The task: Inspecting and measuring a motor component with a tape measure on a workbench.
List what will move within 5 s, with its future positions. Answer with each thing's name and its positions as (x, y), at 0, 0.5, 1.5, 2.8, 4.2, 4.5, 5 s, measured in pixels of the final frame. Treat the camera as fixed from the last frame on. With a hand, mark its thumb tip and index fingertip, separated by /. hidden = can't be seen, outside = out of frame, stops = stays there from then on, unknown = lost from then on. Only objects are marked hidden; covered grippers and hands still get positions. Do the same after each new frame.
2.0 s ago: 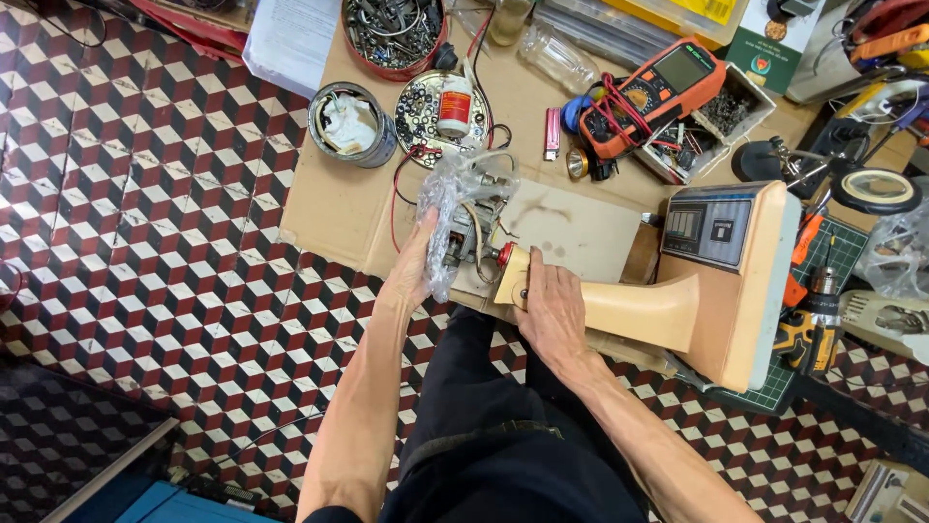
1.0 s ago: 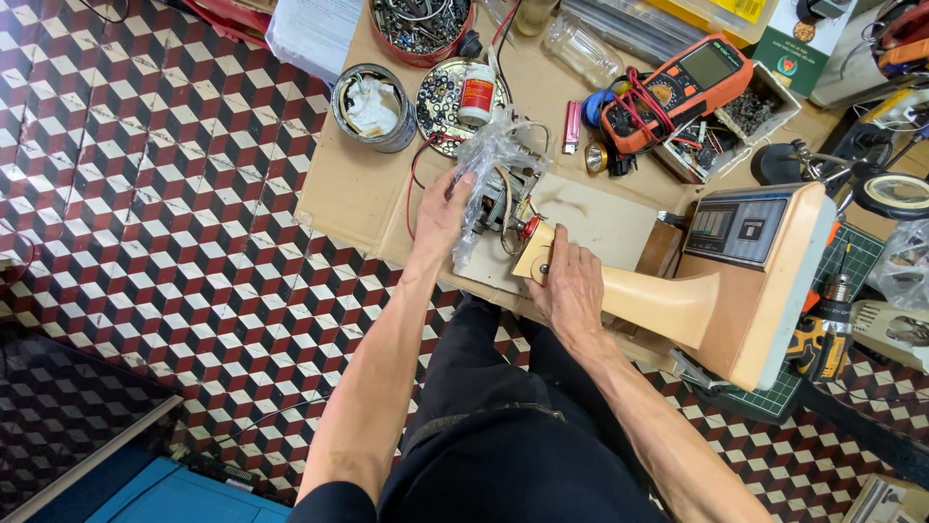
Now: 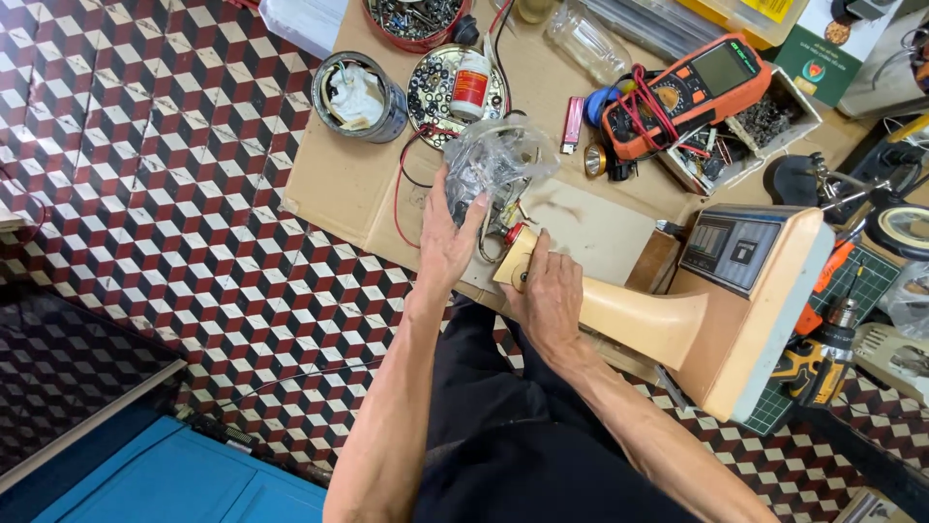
motor wrapped in clear plastic: (491, 174) (486, 176) (483, 175) (494, 180) (494, 190) (499, 190) (505, 187)
left hand: (480, 199)/(443, 164) (525, 274)/(450, 175) (514, 260)/(453, 174) (519, 265)/(457, 176) (514, 259)/(456, 181) (523, 265)/(457, 175) (531, 268)/(465, 176)
right hand: (504, 288)/(545, 228) (504, 301)/(545, 229) (521, 246)/(527, 236) (606, 277)/(599, 264) outside outside outside

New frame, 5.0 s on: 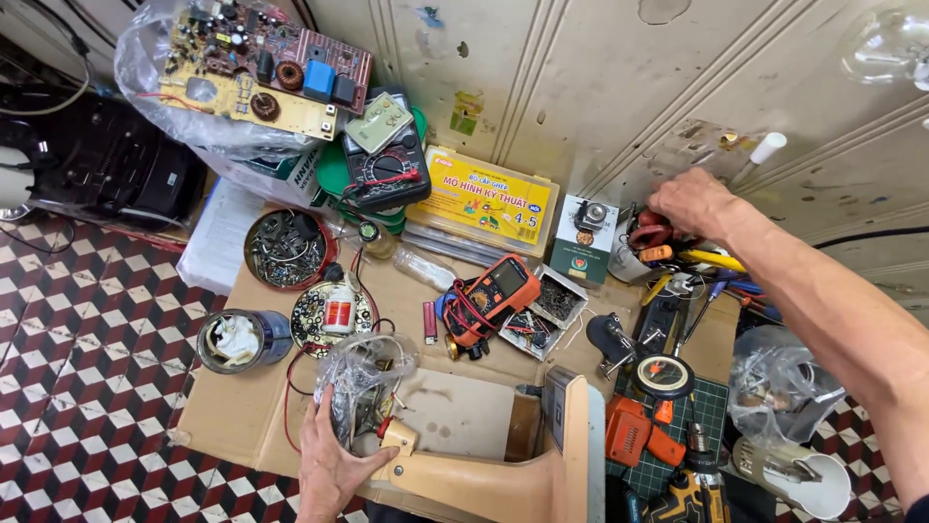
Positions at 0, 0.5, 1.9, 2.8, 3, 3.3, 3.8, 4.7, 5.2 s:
white measuring tape strip: hidden (671, 202) (425, 444) (445, 419) stops
left hand: (394, 452)/(323, 384) (393, 453)/(323, 382) (398, 435)/(336, 378) (405, 438)/(340, 375) stops
right hand: (675, 224)/(666, 212) (695, 192)/(696, 188) (439, 465)/(457, 448) (453, 425)/(454, 402) (437, 431)/(445, 410) (424, 432)/(433, 410) stops

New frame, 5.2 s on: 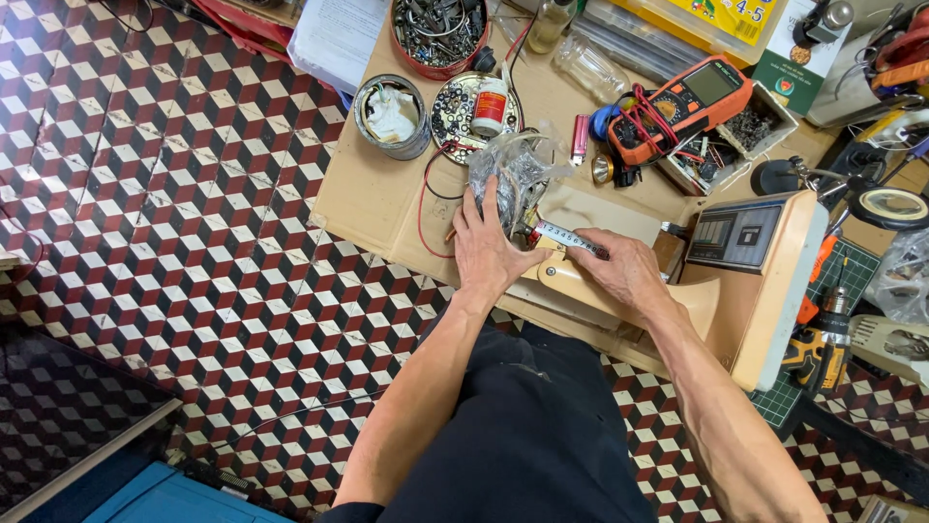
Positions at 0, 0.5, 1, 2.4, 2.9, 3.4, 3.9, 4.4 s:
motor wrapped in clear plastic: (509, 179) (509, 180) (512, 180) (507, 179) (493, 174) stops
white measuring tape strip: (585, 245) (584, 247) (593, 256) (545, 219) (547, 220) (544, 218) (551, 221) (530, 224)
left hand: (547, 257)/(488, 176) (548, 255)/(487, 175) (552, 248)/(487, 178) (529, 218)/(471, 172) (510, 207)/(451, 166) stops
right hand: (573, 251)/(575, 238) (571, 252)/(574, 239) (574, 270)/(591, 251) (532, 239)/(542, 250) (531, 241)/(550, 257) (531, 241)/(545, 256) (532, 239)/(542, 241) (523, 247)/(528, 231)

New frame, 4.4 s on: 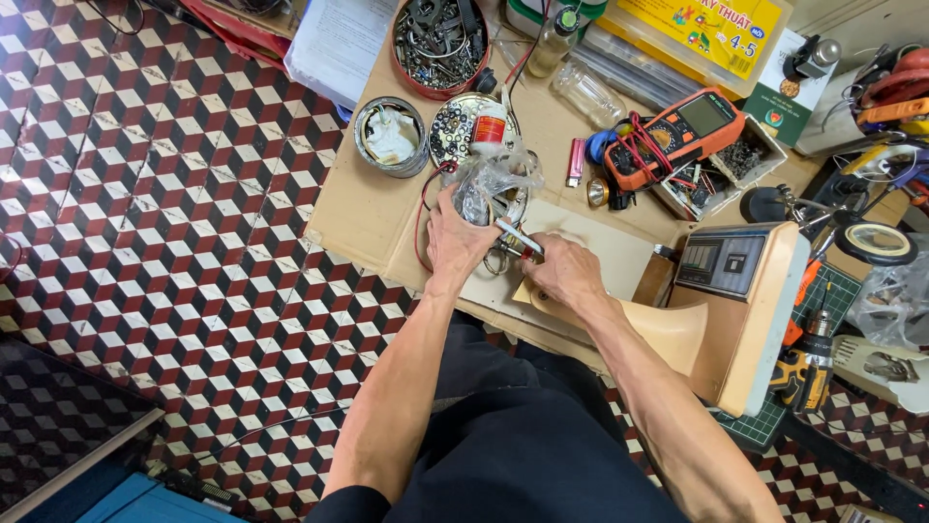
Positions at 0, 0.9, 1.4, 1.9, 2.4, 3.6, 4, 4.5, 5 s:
motor wrapped in clear plastic: (488, 190) (454, 178) (490, 197) (502, 205) stops
white measuring tape strip: (528, 241) (532, 259) (588, 291) (578, 294) (579, 293) (584, 291) stops
left hand: (510, 224)/(452, 184) (481, 204)/(415, 175) (520, 238)/(457, 184) (536, 247)/(472, 192) stops
right hand: (521, 265)/(527, 248) (513, 283)/(533, 270) (588, 305)/(591, 279) (577, 309)/(578, 282) (575, 307)/(580, 282) (578, 301)/(585, 284) stops

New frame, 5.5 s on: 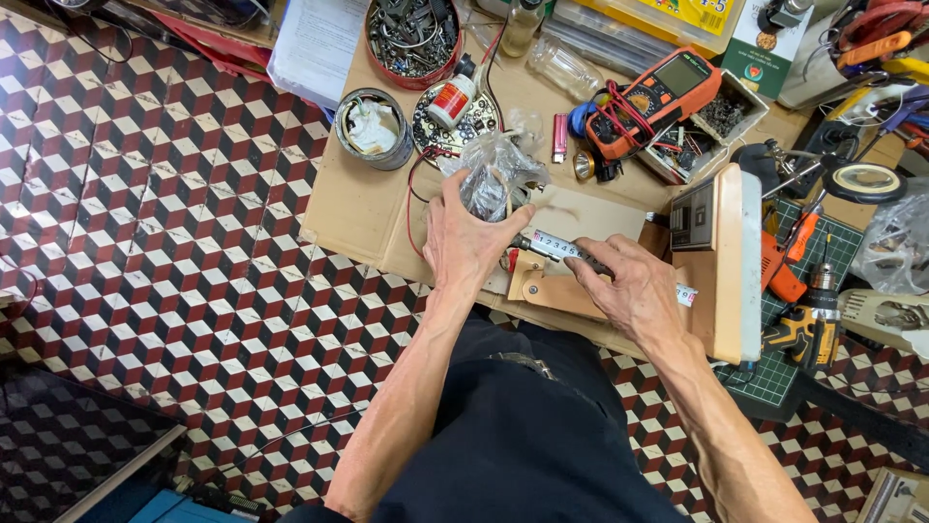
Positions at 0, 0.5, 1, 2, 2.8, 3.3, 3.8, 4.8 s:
motor wrapped in clear plastic: (495, 177) (494, 177) (494, 176) (494, 176) (494, 179) (493, 179) (492, 178) (437, 201)
white measuring tape strip: (578, 251) (577, 251) (577, 251) (577, 251) (577, 253) (577, 252) (576, 251) (580, 279)
left hand: (531, 216)/(464, 171) (533, 215)/(463, 170) (534, 215)/(464, 170) (533, 215)/(463, 171) (533, 216)/(462, 169) (533, 216)/(463, 171) (533, 216)/(462, 169) (473, 231)/(410, 202)
right hand: (572, 263)/(579, 243) (573, 263)/(579, 244) (572, 261)/(578, 243) (573, 262)/(577, 244) (573, 264)/(578, 245) (572, 263)/(577, 245) (573, 263)/(578, 244) (545, 299)/(570, 264)

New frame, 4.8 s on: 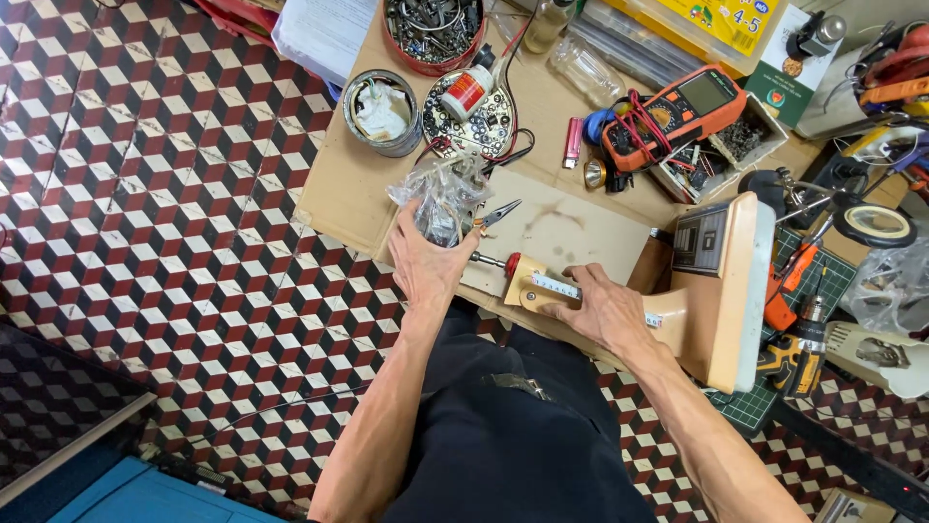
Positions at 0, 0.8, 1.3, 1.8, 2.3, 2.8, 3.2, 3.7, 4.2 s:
motor wrapped in clear plastic: (443, 202) (451, 193) (442, 193) (427, 202) (486, 184) (504, 189) (495, 189) (497, 188) (513, 190)
beige fan stand with control panel: (685, 302) (684, 296) (679, 296) (699, 301) (727, 308) (734, 315) (742, 325) (742, 323) (732, 325)
white measuring tape strip: (578, 293) (588, 255) (608, 235) stops
left hand: (476, 237)/(414, 200) (488, 231)/(434, 193) (477, 227)/(419, 193) (467, 231)/(399, 207) (533, 224)/(455, 177) (548, 232)/(474, 177) (539, 231)/(465, 181) (541, 229)/(467, 177) (555, 238)/(490, 181)
right hand: (542, 312)/(570, 278) (552, 276)/(579, 246) (488, 288)/(512, 242) (523, 267)/(540, 240) (572, 279)/(592, 252) (558, 278)/(578, 251) (556, 283)/(577, 255) (544, 278)/(575, 251) (516, 297)/(557, 224)

